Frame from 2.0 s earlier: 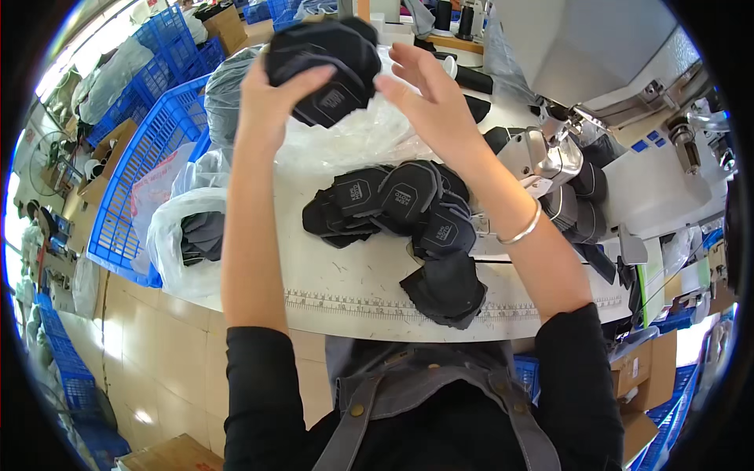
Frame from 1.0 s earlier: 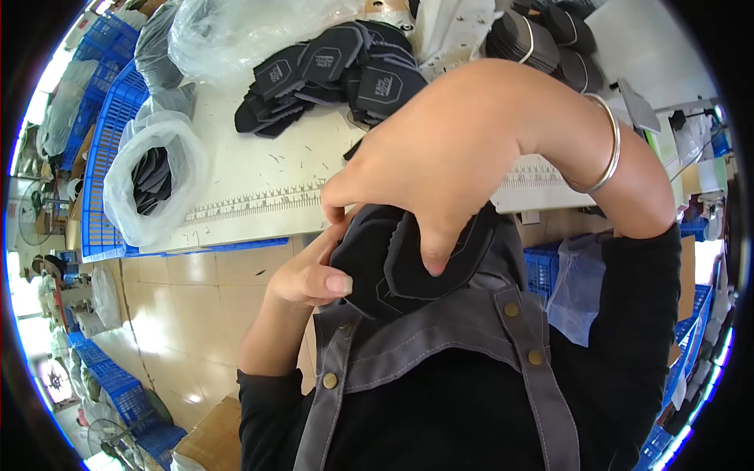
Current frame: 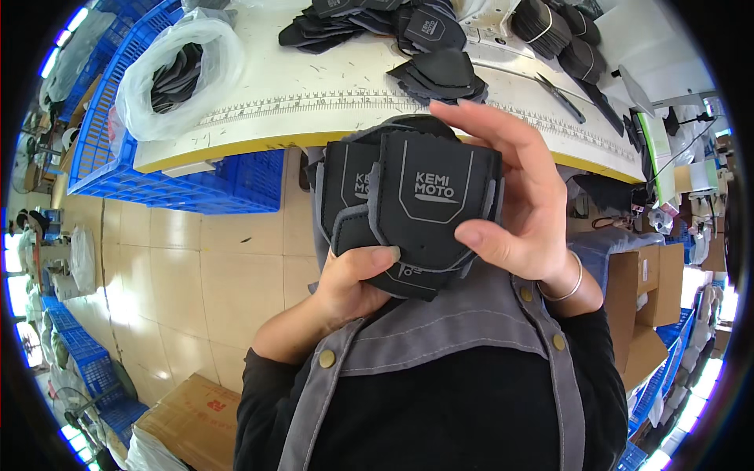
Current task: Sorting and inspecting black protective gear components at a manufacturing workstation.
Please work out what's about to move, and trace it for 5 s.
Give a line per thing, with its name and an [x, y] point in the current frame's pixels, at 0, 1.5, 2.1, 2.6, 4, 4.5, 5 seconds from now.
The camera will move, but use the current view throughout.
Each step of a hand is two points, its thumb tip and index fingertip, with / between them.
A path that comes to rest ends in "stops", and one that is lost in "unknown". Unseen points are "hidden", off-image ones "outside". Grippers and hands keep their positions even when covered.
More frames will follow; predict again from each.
stack of black KEMIMOTO pads: [410, 210] [413, 225] [418, 225] [407, 232] [374, 207] [387, 206] [390, 200]
few black KEMIMOTO pads: hidden [568, 341] [495, 229] [555, 190] [437, 278] [436, 287] [478, 304]
left hand: [390, 249]/[424, 190] [399, 272]/[430, 215] [362, 262]/[450, 211] [315, 285]/[420, 207] [367, 279]/[418, 201] [368, 258]/[421, 207] [388, 238]/[419, 192]
right hand: [457, 243]/[466, 111] [609, 317]/[599, 290] [511, 219]/[526, 197] [566, 186]/[521, 140] [458, 285]/[468, 261] [464, 290]/[462, 274] [502, 304]/[499, 270]

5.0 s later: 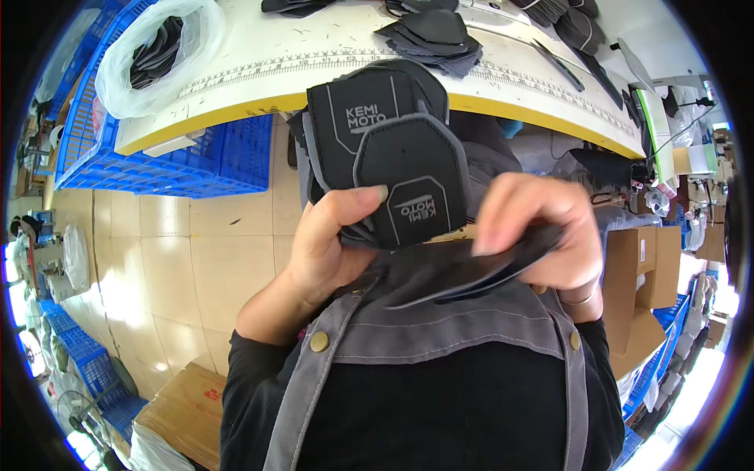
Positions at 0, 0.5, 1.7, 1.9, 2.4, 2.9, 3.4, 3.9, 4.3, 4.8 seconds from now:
stack of black KEMIMOTO pads: [379, 155] [361, 125] outside outside outside [292, 7] [296, 9] [290, 2] [296, 1] [335, 1]
few black KEMIMOTO pads: [483, 271] [596, 137] outside outside outside outside outside outside outside hidden
left hand: [378, 197]/[412, 149] [350, 155]/[402, 118] outside outside [270, 1]/outside [269, 4]/[331, 2] [255, 13]/[308, 9] [267, 7]/[326, 1] [297, 5]/outside [309, 4]/[360, 0]
right hand: [508, 272]/[505, 231] [619, 159]/[575, 116] outside outside outside outside outside outside outside outside

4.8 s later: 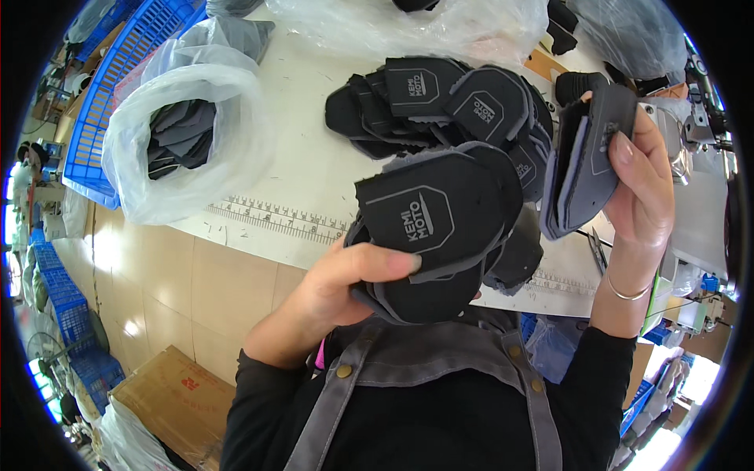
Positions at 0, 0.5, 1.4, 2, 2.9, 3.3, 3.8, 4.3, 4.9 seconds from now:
stack of black KEMIMOTO pads: [434, 230] [423, 247] [422, 231] [414, 213] [422, 204] [429, 221] [411, 233] [406, 229] [415, 223]
bunch of black KEMIMOTO pads: [587, 159] [487, 205] [486, 234] [583, 245] [487, 265] [616, 233] [496, 177] [509, 133] [586, 188]
left hand: [407, 263]/[459, 210] [400, 238]/[466, 227] [378, 230]/[467, 207] [375, 260]/[442, 194] [371, 247]/[443, 198] [368, 257]/[462, 212] [376, 254]/[461, 219] [361, 260]/[453, 217] [377, 280]/[448, 210]
right hand: [620, 140]/[587, 90] [511, 208]/[506, 170] [508, 217]/[514, 202] [610, 238]/[588, 203] [517, 288]/[513, 247] [645, 251]/[600, 170] [514, 169]/[497, 130] [566, 113]/[524, 60] [620, 176]/[577, 134]

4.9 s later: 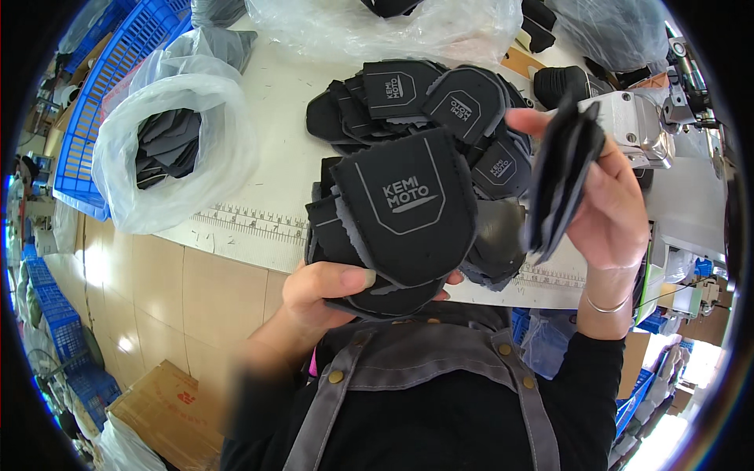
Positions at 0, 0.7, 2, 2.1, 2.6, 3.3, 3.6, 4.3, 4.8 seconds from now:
stack of black KEMIMOTO pads: [395, 221] [377, 233] [395, 239] [392, 231] [381, 216] [366, 218] [368, 218] [375, 222] [387, 223]
bunch of black KEMIMOTO pads: [563, 177] [560, 136] [455, 197] [507, 149] [548, 204] [549, 195] [541, 213] [471, 239] [553, 205]
left hand: [359, 276]/[428, 208] [330, 248]/[406, 171] [364, 225]/[430, 200] [380, 252]/[423, 199] [370, 265]/[397, 179] [389, 261]/[405, 168] [388, 268]/[396, 163] [411, 272]/[398, 198] [350, 251]/[419, 168]
right hand: [595, 161]/[551, 125] [588, 136]/[531, 82] [485, 202]/[470, 166] [519, 169]/[525, 98] [577, 205]/[533, 159] [581, 206]/[551, 169] [583, 221]/[542, 176] [487, 253]/[480, 203] [577, 216]/[551, 160]

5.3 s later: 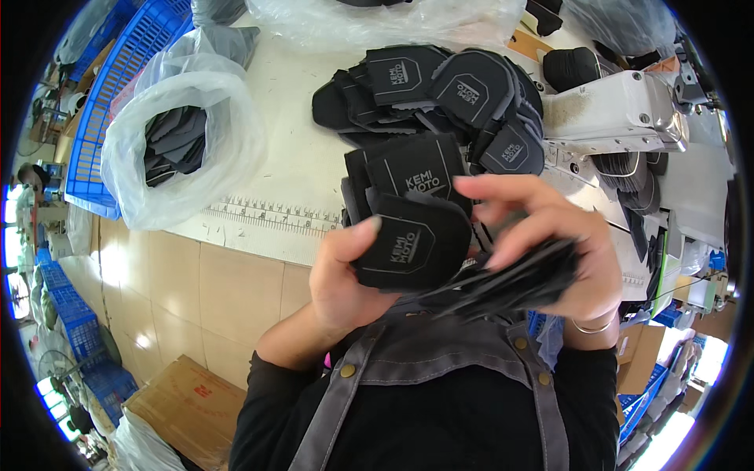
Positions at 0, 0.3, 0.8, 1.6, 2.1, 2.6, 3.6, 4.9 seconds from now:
stack of black KEMIMOTO pads: [406, 212] [396, 193] [402, 201] [402, 206] [418, 207] [405, 224] [389, 204] [408, 214]
bunch of black KEMIMOTO pads: [507, 283] [462, 307] [518, 289] [584, 206] [557, 242] [603, 213] [533, 232] [531, 233]
left hand: [363, 215]/[444, 181] [361, 218]/[422, 158] [380, 231]/[427, 161] [386, 234]/[422, 153] [406, 235]/[414, 148] [344, 200]/[417, 138] [409, 228]/[366, 117] [435, 229]/[404, 134]
right hand: [512, 308]/[503, 253] [488, 306]/[474, 288] [538, 298]/[522, 264] [608, 223]/[588, 169] [580, 259]/[546, 178] [621, 251]/[606, 175] [558, 253]/[520, 187] [540, 267]/[527, 199]

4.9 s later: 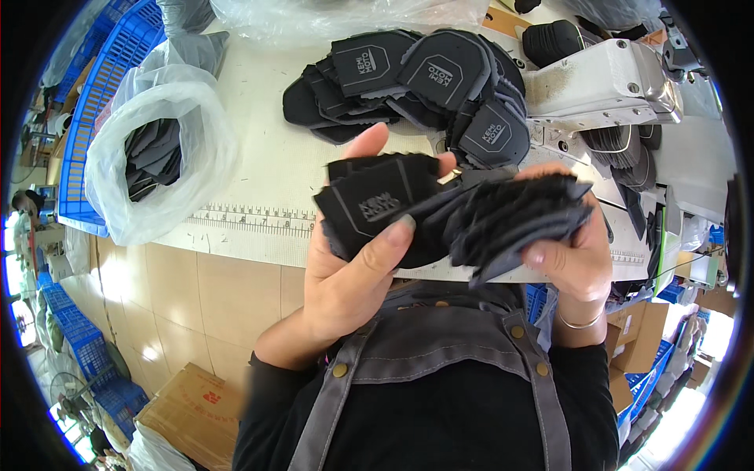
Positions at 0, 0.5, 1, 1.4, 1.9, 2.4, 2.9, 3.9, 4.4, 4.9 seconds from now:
stack of black KEMIMOTO pads: [377, 210] [377, 215] [402, 218] [385, 211] [389, 211] [426, 222] outside outside stops
bunch of black KEMIMOTO pads: [516, 221] [597, 210] [548, 271] [540, 281] [536, 286] [466, 234] outside outside stops
small stack of black KEMIMOTO pads: [445, 68] [445, 68] [445, 68] [445, 68] [445, 68] [445, 68] [445, 68] [451, 58] [327, 146] [366, 204]
left hand: [408, 223]/[373, 124] [321, 202]/[390, 129] [416, 223]/[391, 133] [386, 225]/[386, 126] [394, 240]/[389, 126] [384, 234]/[421, 139] [327, 197]/[346, 143] [469, 87]/[472, 11] [327, 128]/[357, 103] [362, 198]/[370, 125]
right hand: [530, 256]/[514, 183] [629, 236]/[610, 158] [583, 302]/[544, 215] [557, 313]/[539, 230] [556, 322]/[536, 245] [492, 271]/[470, 188] outside [496, 110]/[501, 32] [483, 135]/[456, 30] [480, 124]/[455, 52]

